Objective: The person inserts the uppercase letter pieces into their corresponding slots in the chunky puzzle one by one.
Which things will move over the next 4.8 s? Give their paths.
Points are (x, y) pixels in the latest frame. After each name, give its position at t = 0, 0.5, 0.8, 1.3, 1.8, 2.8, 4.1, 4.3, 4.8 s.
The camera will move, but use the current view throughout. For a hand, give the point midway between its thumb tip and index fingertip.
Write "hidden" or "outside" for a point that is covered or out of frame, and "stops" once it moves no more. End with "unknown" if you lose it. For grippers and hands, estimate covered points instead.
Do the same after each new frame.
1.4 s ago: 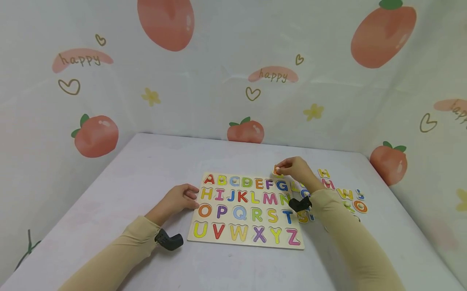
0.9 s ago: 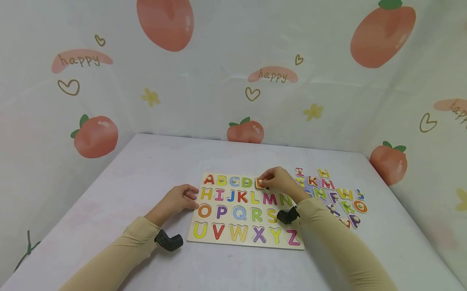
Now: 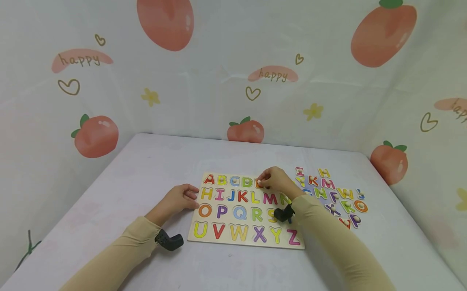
purple letter F piece: (334, 196) (334, 196) (334, 196) (334, 196) (334, 196) (335, 196) (292, 175) (281, 177) (269, 183)
right hand: (257, 184) (259, 182) (276, 174) (308, 172) (322, 178) (334, 197) (292, 177) (282, 178) (270, 183)

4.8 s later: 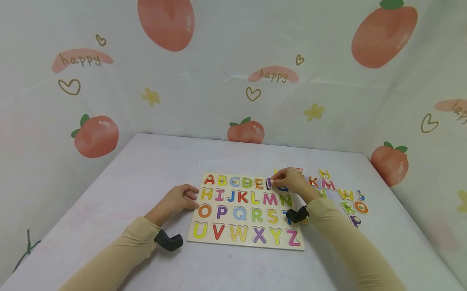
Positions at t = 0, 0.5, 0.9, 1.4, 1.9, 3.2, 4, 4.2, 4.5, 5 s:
blue letter G piece: (307, 195) (307, 195) (307, 195) (307, 195) (307, 195) (305, 189) (283, 184) stops
right hand: (270, 183) (268, 185) (269, 185) (287, 178) (304, 187) (302, 191) (280, 185) stops

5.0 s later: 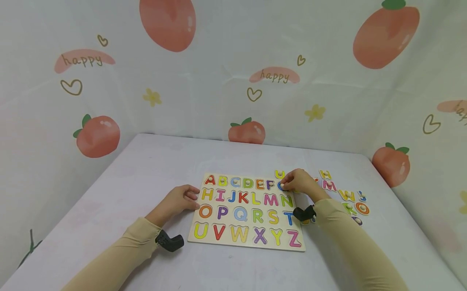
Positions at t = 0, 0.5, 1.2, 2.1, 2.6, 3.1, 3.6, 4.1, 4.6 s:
right hand: (280, 187) (280, 187) (294, 176) (332, 178) (342, 181) (330, 171) (325, 173) (325, 175) (323, 167)

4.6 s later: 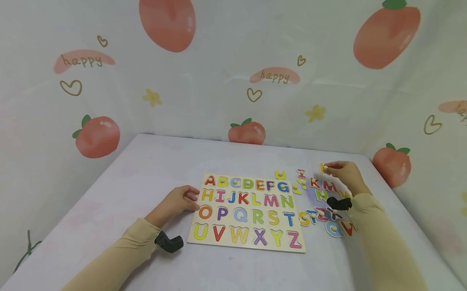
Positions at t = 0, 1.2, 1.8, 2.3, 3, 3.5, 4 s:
yellow letter H piece: (324, 168) (244, 184) (214, 195) (207, 194) stops
right hand: (323, 168) (243, 185) (213, 195) (203, 194) (203, 196) (207, 193) (252, 181)

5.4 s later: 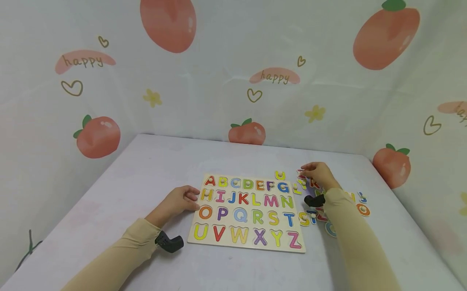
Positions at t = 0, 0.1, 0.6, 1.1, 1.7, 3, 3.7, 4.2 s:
pink letter I piece: (301, 174) (301, 174) (297, 171) (280, 166) (238, 184) (221, 196) stops
right hand: (300, 172) (300, 173) (297, 169) (278, 165) (235, 184) (215, 198) (215, 197) (220, 194)

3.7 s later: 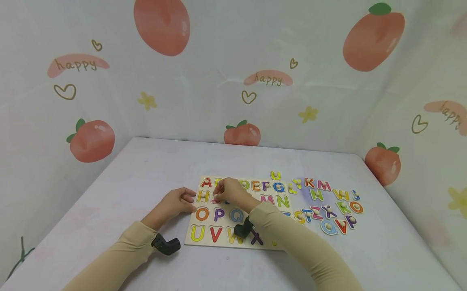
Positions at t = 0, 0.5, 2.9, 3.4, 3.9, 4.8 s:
blue letter J piece: (355, 195) (355, 195) hidden hidden (318, 172) (239, 194)

